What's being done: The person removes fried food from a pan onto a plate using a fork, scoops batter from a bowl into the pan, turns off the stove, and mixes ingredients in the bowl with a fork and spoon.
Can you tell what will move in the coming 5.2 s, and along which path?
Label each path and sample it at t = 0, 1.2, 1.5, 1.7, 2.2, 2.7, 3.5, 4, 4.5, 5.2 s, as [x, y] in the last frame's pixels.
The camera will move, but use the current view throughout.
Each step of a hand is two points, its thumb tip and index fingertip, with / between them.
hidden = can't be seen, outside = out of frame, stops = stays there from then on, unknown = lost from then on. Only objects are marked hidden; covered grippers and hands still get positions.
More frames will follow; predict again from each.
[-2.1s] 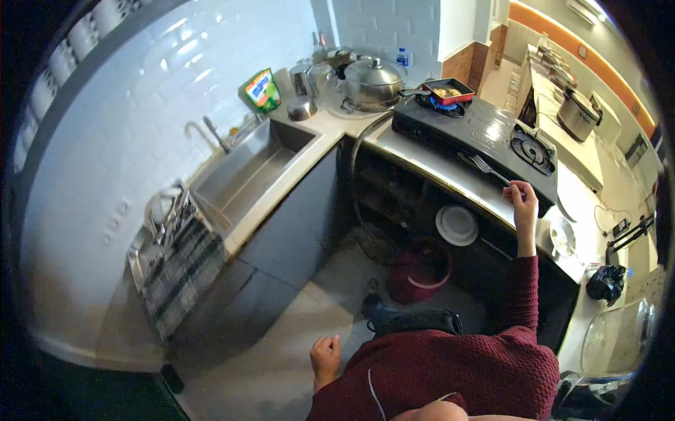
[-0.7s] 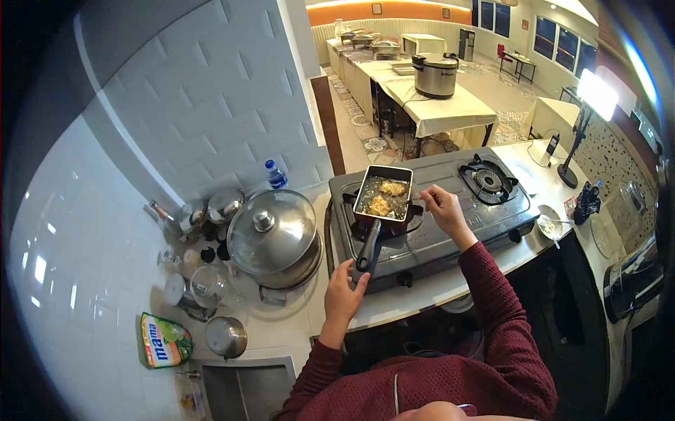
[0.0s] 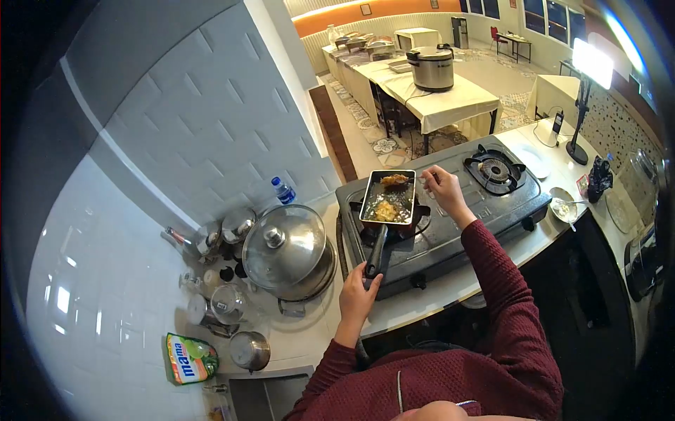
metal fork: [416, 181] [417, 167] [419, 171] [427, 179] [496, 229] [615, 303] [638, 284] [629, 226] [630, 220] [633, 256]
white dinner plate: [534, 163] [534, 163] [534, 163] [534, 163] [534, 163] [534, 163] [538, 161] [517, 166] [539, 142] [585, 324]
left hand: [382, 276]/[364, 264] [379, 277]/[363, 265] [378, 277]/[363, 266] [387, 297]/[375, 298] [426, 285]/[418, 298] [432, 289]/[419, 295] [546, 163]/[535, 163] [514, 167]/[507, 168] [536, 135]/[531, 136] [586, 317]/[580, 316]
right hand: [427, 172]/[426, 176] [424, 155]/[425, 155] [428, 160]/[427, 163] [436, 164]/[434, 167] [524, 244]/[521, 239] [623, 322]/[623, 317] [643, 298]/[643, 295] [638, 238]/[638, 235] [638, 234]/[638, 230] [645, 260]/[643, 259]

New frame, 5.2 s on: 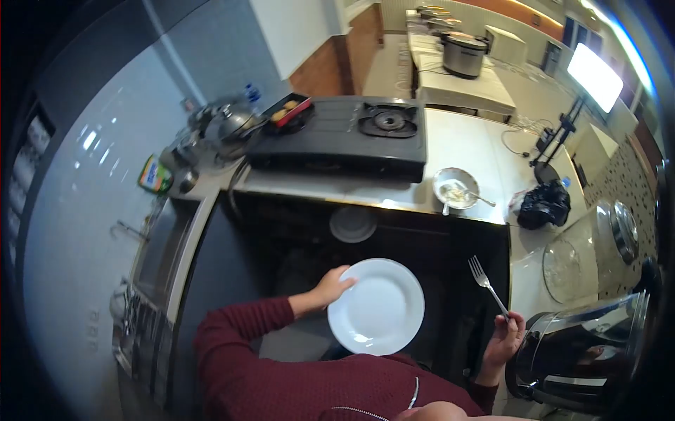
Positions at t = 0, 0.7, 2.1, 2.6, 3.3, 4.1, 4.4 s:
metal fork: [491, 289] [291, 266] [286, 99] [290, 95] [284, 105] [277, 104] [277, 104]
white dinner plate: [376, 306] [217, 344] [199, 180] [203, 159] [199, 162] [201, 166] [202, 167]
left hand: [356, 280]/[356, 276] [187, 353]/[195, 338] [170, 190]/[179, 178] [175, 169]/[186, 158] [173, 170]/[183, 160] stops
right hand: [514, 319]/[512, 314] [315, 285]/[313, 282] [292, 86]/[296, 88] [295, 81]/[299, 84] [292, 96]/[292, 99] [284, 96]/[285, 99] [284, 94]/[286, 97]

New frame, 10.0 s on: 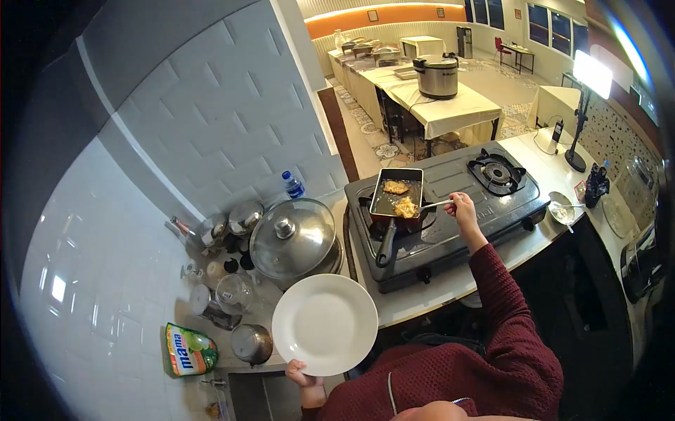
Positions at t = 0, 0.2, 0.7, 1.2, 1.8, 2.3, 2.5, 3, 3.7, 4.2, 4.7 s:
right hand: [455, 193]/[450, 195] [455, 196]/[450, 198] [454, 198]/[449, 200] [457, 196]/[452, 197] [457, 199]/[451, 200] [457, 200]/[451, 200] [457, 200]/[452, 201] [456, 203]/[451, 202] [451, 207]/[445, 205] stops

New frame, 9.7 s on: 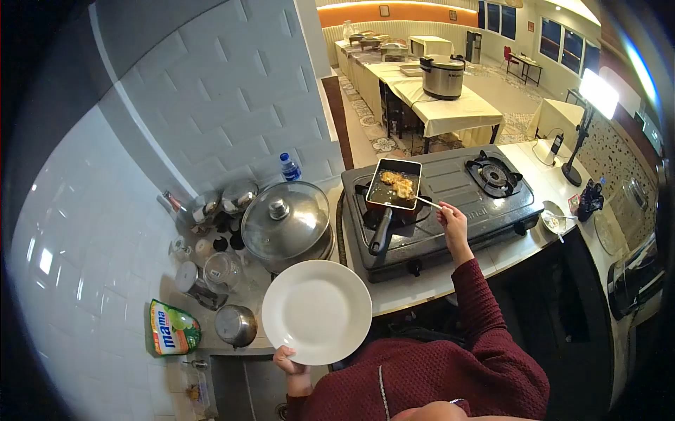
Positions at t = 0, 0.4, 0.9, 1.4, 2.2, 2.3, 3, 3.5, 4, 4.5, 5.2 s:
metal fork: [424, 201] [424, 198] [408, 217] [396, 235] [421, 185] [421, 184] [405, 169] [407, 164] [408, 167] [420, 165] [412, 179]
white dinner plate: [316, 313] [326, 291] [336, 283] [340, 287] [321, 311] [320, 312] [318, 314] [317, 313] [314, 315] stops
round golden fritter: [403, 188] [402, 189] [373, 219] [338, 266] [317, 290] [315, 291] [312, 295] [311, 294] [308, 296] stops
left hand: [290, 351]/[290, 326] [299, 330]/[303, 311] [309, 320]/[313, 299] [311, 324]/[314, 298] [293, 350]/[294, 329] [292, 351]/[293, 328] [292, 354]/[293, 328] [290, 353]/[291, 327] [288, 355]/[289, 329] [284, 354]/[285, 328] [285, 356]/[283, 328]
right hand: [444, 207]/[440, 203] [445, 202]/[440, 199] [438, 206]/[429, 205] [422, 216]/[417, 217] [434, 174]/[439, 179] [433, 175]/[438, 179] [410, 163]/[413, 162] [418, 161]/[419, 160] [419, 162]/[419, 159] [432, 154]/[433, 155] [426, 169]/[426, 169]

